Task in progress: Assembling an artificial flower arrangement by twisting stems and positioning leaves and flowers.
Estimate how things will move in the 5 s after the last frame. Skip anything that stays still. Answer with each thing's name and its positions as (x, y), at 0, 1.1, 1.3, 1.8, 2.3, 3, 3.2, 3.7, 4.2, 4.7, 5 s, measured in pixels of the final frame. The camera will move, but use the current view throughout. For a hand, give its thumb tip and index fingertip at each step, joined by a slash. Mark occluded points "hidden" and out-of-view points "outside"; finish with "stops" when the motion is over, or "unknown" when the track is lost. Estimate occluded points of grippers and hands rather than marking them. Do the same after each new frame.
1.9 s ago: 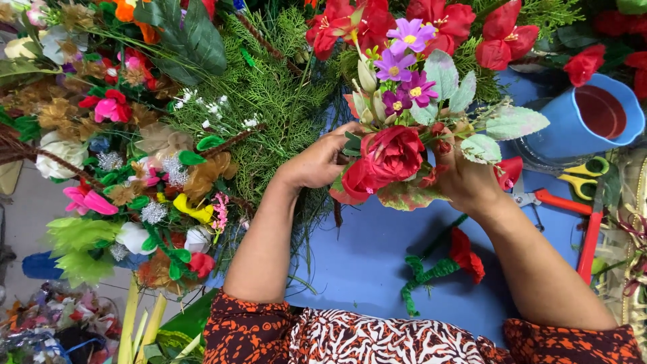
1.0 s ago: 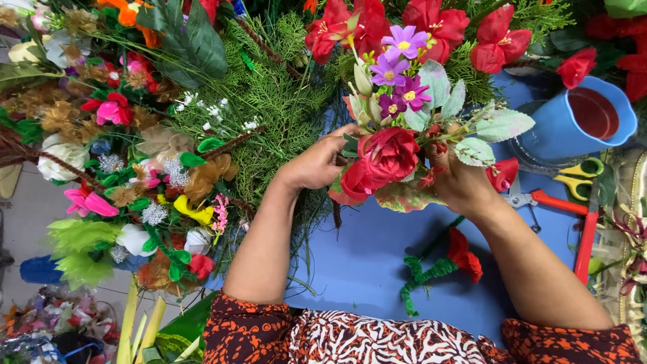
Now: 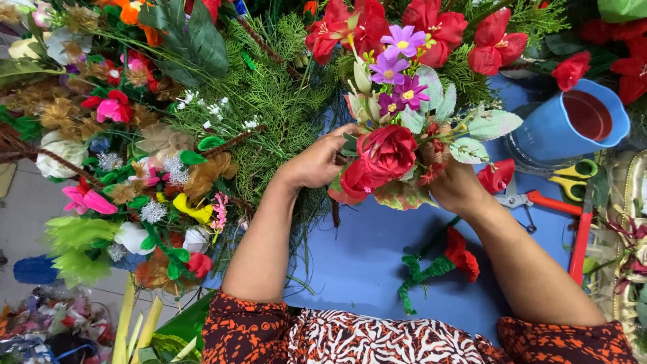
pale green leaf sprig: (472, 127) (467, 130) (471, 128) (471, 130) (469, 133) (470, 133) (469, 132) (471, 130) (469, 138) stops
right hand: (427, 147)/(417, 149) (434, 149)/(420, 135) (439, 141)/(436, 118) (537, 124)/(500, 93) (511, 168)/(446, 138) (520, 157)/(451, 132) (532, 150)/(461, 129) (560, 107)/(527, 75) (448, 155)/(430, 133) (434, 181)/(423, 171) (426, 204)/(443, 202)

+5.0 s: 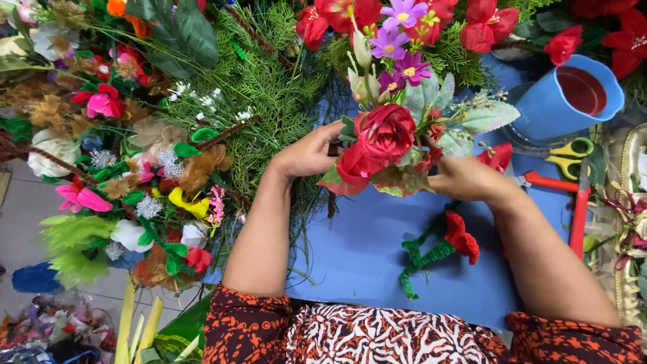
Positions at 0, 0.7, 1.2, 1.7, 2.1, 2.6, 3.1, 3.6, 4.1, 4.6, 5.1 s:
pale green leaf sprig: (466, 120) (472, 125) (471, 126) (471, 125) (468, 125) (458, 123) (453, 119) (457, 122) (464, 115) (466, 124) (466, 124)
left hand: (359, 166)/(371, 128) (362, 160)/(369, 113) (358, 160)/(368, 119) (358, 163)/(363, 120) (358, 162)/(362, 120) (360, 159)/(372, 123) (361, 158)/(373, 123) (360, 162)/(371, 122) (359, 159)/(373, 122) (358, 161)/(367, 122) (359, 161)/(362, 121)
right hand: (424, 190)/(440, 188) (407, 179)/(410, 156) (413, 177)/(414, 162) (496, 124)/(488, 113) (534, 115)/(532, 98) (471, 126)/(450, 103) (467, 119)/(435, 97) (439, 159)/(465, 123) (439, 132)/(454, 120) (542, 90)/(518, 77) (567, 137)/(551, 105)

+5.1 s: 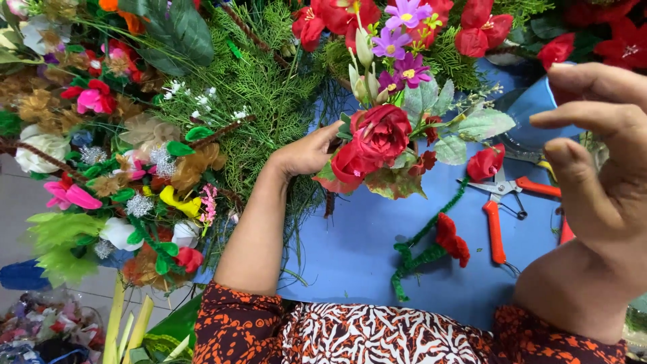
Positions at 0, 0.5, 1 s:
right hand: (560, 141)/(544, 109) (508, 94)/(506, 92) (481, 132)/(488, 108)

